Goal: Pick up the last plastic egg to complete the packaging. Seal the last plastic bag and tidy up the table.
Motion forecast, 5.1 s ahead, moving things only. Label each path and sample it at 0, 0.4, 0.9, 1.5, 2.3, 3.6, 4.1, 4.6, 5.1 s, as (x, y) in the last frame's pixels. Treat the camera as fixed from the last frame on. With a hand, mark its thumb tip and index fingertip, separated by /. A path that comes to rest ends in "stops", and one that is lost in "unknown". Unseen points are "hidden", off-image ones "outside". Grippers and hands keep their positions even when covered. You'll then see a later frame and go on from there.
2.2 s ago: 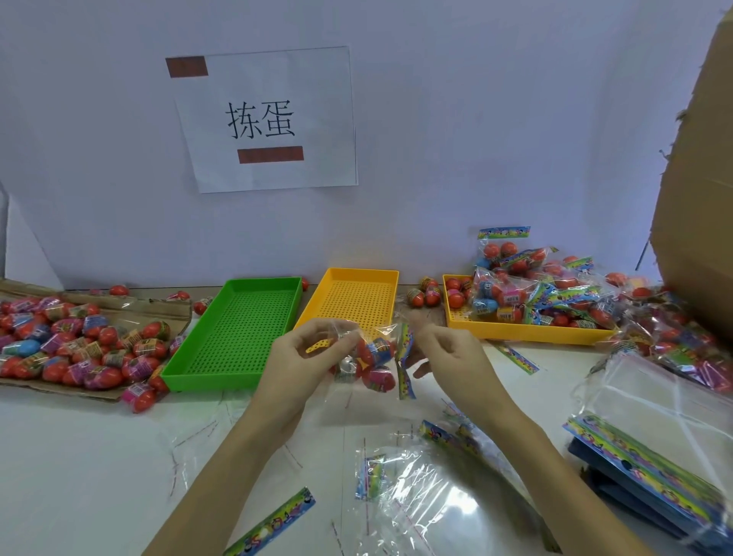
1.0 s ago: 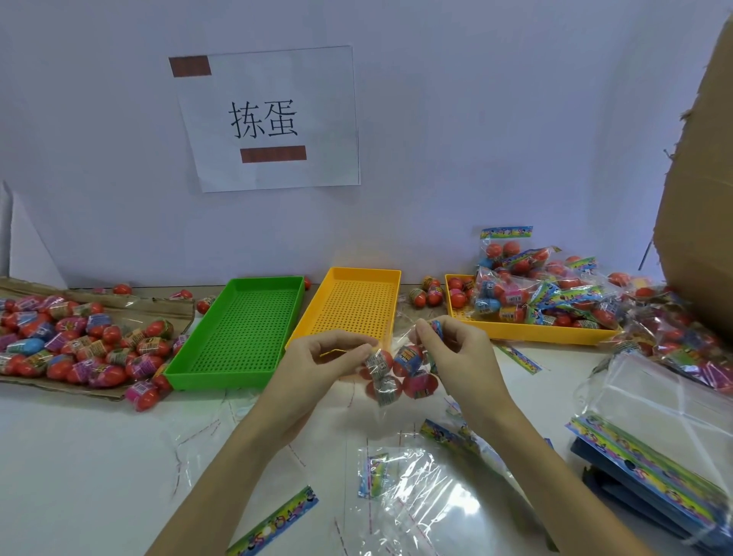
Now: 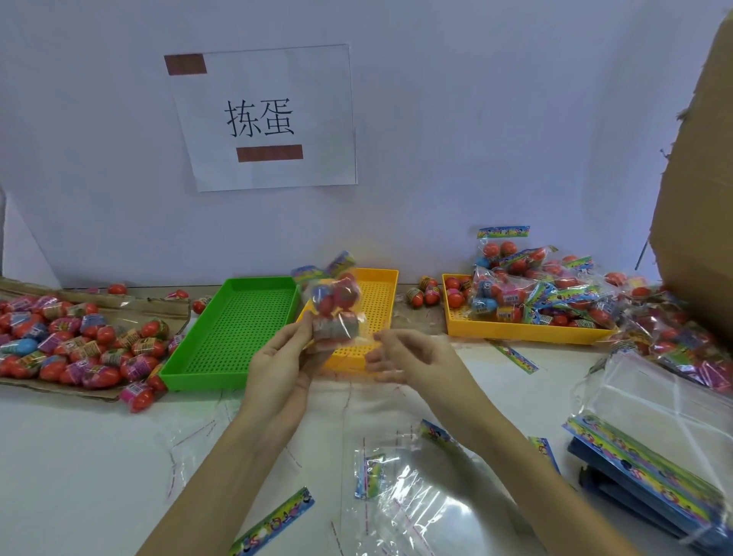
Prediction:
clear bag of toy eggs, one blue: (333, 305) (371, 312) (374, 370) (381, 354) (385, 347) (347, 341) (354, 344) (499, 244) (530, 265)
left hand: (315, 319)/(322, 323) (352, 336)/(351, 338) (356, 325)/(362, 335) (346, 324)/(349, 334) (344, 314)/(373, 332) (318, 316)/(319, 289) (326, 317)/(329, 291) (358, 333)/(359, 304) (436, 521)/(465, 471)
right hand: (383, 330)/(370, 336) (413, 317)/(389, 337) (403, 335)/(394, 345) (418, 314)/(402, 321) (393, 335)/(393, 337) (409, 331)/(401, 338) (410, 327)/(394, 340) (490, 285)/(478, 284) (456, 323)/(440, 314)

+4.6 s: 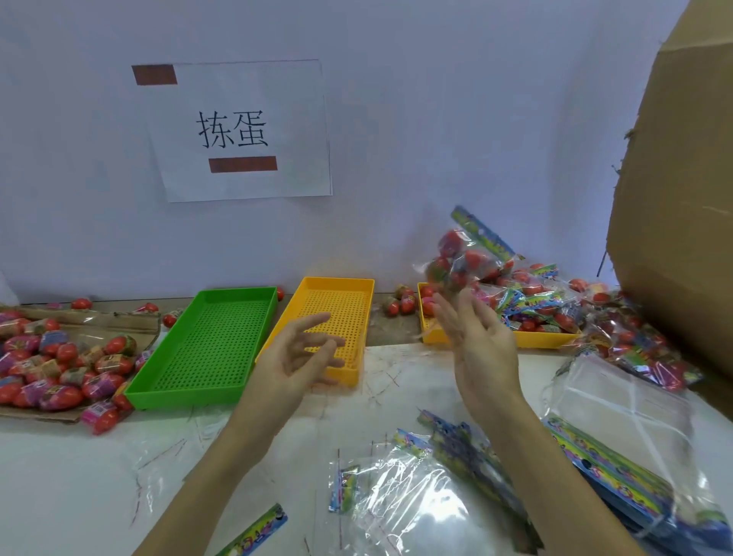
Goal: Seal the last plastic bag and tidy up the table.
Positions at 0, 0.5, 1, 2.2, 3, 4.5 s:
clear bag of toy eggs, one blue: (467, 254) (496, 274) stops
clear plastic bag with colorful header: hidden (403, 480) (370, 371) (345, 379) (347, 403) (344, 384)
left hand: (331, 344)/(333, 315) (410, 530)/(438, 478) (334, 344)/(339, 374) (340, 353)/(339, 343) (358, 375)/(347, 353) (381, 401)/(366, 339)
right hand: (460, 294)/(449, 293) (429, 331)/(414, 323) (413, 303)/(381, 322) (366, 332)/(363, 325) (373, 333)/(377, 328) (360, 364)/(367, 368)

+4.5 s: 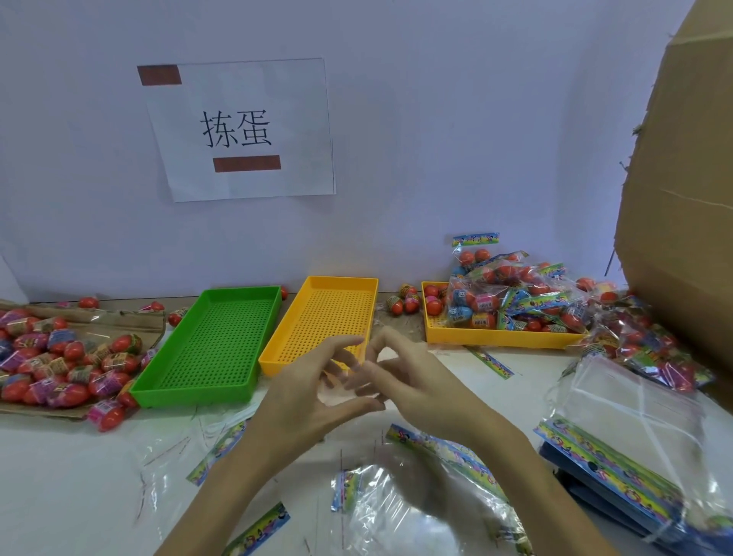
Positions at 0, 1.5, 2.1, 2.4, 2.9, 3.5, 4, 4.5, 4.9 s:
clear plastic bag with colorful header: (346, 384) (319, 373) (334, 381) (333, 390) (334, 389) (331, 391) (335, 396) (331, 406) (316, 387)
red toy egg with dark wrapper: (394, 305) hidden (376, 314) (347, 329) (350, 329) (350, 337) (343, 354) (323, 380) (307, 399)
left hand: (383, 401)/(368, 338) (340, 361)/(331, 350) (352, 371)/(342, 355) (358, 378)/(349, 358) (359, 381)/(351, 362) (359, 374)/(350, 356) (359, 371)/(348, 350) (341, 384)/(348, 359) (336, 352)/(327, 356)
right hand: (361, 364)/(369, 368) (391, 305)/(392, 298) (377, 316)/(378, 303) (351, 342)/(348, 313) (355, 339)/(350, 313) (353, 346)/(343, 318) (348, 354)/(340, 331) (325, 381)/(321, 385) (422, 309)/(414, 288)

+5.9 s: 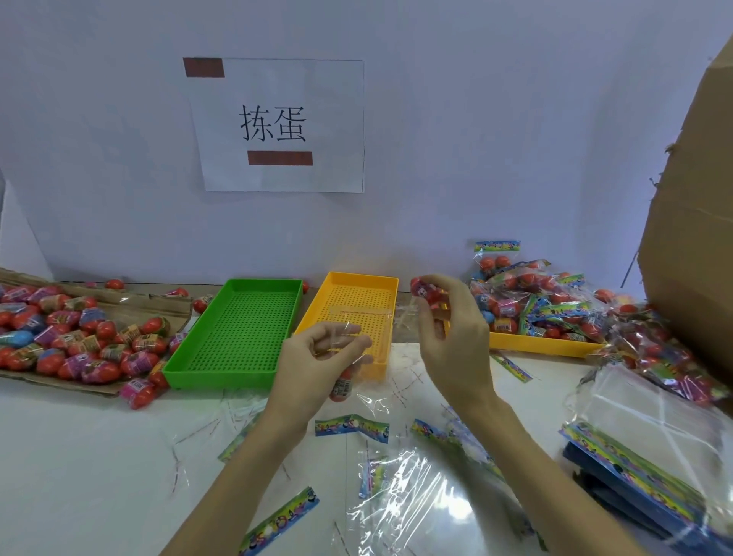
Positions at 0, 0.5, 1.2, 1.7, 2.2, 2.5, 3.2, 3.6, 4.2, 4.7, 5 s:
clear plastic bag with colorful header: (357, 373) (364, 383) (366, 387) (360, 385) (364, 391) (370, 385) (381, 372) (377, 378) (366, 354) (358, 356) (360, 357)
red toy egg with dark wrapper: (341, 386) (347, 390) hidden hidden hidden hidden (370, 372) hidden hidden hidden hidden
red toy egg with pink wrapper: (427, 290) (387, 324) (391, 329) (380, 354) (373, 381) (377, 381) (396, 375) (378, 379) (359, 385) stops
left hand: (367, 342)/(359, 331) (380, 353)/(370, 329) (379, 345)/(384, 339) (357, 331)/(376, 323) (364, 330)/(380, 325) (378, 337)/(377, 316) (409, 390)/(392, 327) (412, 385)/(401, 345) (384, 365)/(370, 339) (380, 359)/(366, 337) (378, 359)/(365, 338)
right hand: (420, 299)/(425, 281) (396, 332)/(393, 308) (400, 333)/(392, 310) (389, 349)/(379, 330) (375, 370)/(377, 362) (383, 359)/(389, 360) (405, 340)/(408, 339) (392, 352)/(394, 347) (427, 313)/(418, 303) (421, 309)/(417, 289) (443, 289)/(426, 294)

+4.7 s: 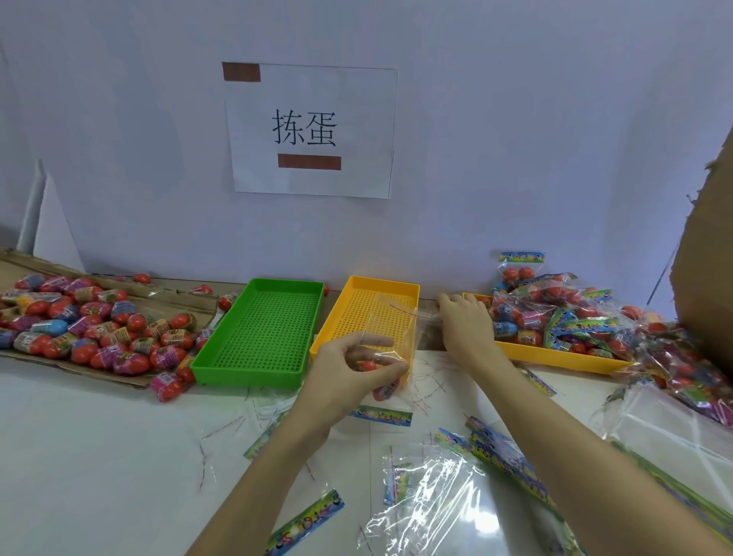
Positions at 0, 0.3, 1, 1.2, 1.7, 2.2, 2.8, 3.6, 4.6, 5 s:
clear plastic bag with colorful header: (384, 361) (386, 363) (390, 374) (395, 374) (390, 377) (382, 376) (388, 376) (398, 374) (404, 376) (405, 376)
red toy egg with dark wrapper: hidden hidden hidden hidden hidden (367, 395) (376, 395) (384, 396) (390, 398) (393, 399)
red toy egg with pink wrapper: (385, 387) (385, 389) hidden hidden hidden (389, 387) (400, 388) (408, 390) (411, 400) (420, 399)
red toy egg with pink wrapper: (455, 316) (453, 316) (405, 344) (407, 358) (386, 367) (366, 354) (376, 354) (392, 355) (393, 363) (392, 363)
red toy egg with purple wrapper: (477, 307) (477, 307) (477, 307) (477, 307) (477, 307) (477, 307) (466, 313) (449, 322) (412, 361) (419, 371)
left hand: (406, 366)/(392, 343) (405, 365)/(391, 344) (426, 375)/(410, 348) (423, 374)/(412, 348) (410, 364)/(406, 357) (400, 342)/(387, 341) (404, 364)/(395, 338) (401, 363)/(403, 336) (423, 368)/(416, 338) (418, 357)/(411, 338)
right hand: (443, 318)/(440, 297) (470, 298)/(452, 303) (407, 348)/(418, 328) (411, 348)/(411, 338) (408, 355)/(395, 347) (479, 322)/(483, 291) (485, 313)/(475, 296) (459, 323)/(460, 302) (428, 347)/(403, 340) (425, 348)/(422, 341)

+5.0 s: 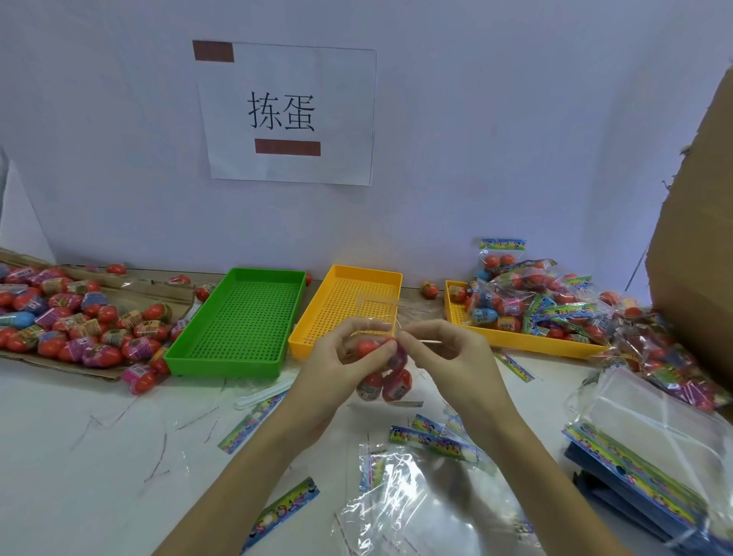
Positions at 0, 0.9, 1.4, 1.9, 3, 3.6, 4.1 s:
clear plastic bag with colorful header: (381, 363) (394, 372) (404, 371) (396, 375) (403, 381) (377, 368) (360, 364)
red toy egg with dark wrapper: (369, 386) (386, 399) (397, 397) (398, 399) (401, 405) (368, 385) (347, 378)
red toy egg with pink wrapper: (396, 385) (412, 395) (422, 393) hidden hidden (391, 388) (370, 386)
red toy egg with pink wrapper: (366, 350) (377, 369) (389, 366) (392, 370) (396, 376) (363, 358) (349, 353)
red toy egg with purple wrapper: (396, 358) (402, 367) (413, 362) hidden hidden (385, 359) (372, 356)
thin adhesive backing strip: hidden (394, 313) (396, 312) hidden (399, 338) (425, 316) hidden
left hand: (394, 344)/(389, 326) (361, 328)/(361, 328) (363, 321)/(367, 324) (375, 335)/(377, 332) (388, 352)/(398, 340) (350, 334)/(357, 323) (339, 325)/(343, 313)
right hand: (401, 335)/(399, 328) (416, 326)/(408, 336) (425, 323)/(420, 331) (401, 332)/(398, 320) (407, 334)/(411, 331) (478, 304)/(479, 303) (422, 358)/(414, 348)

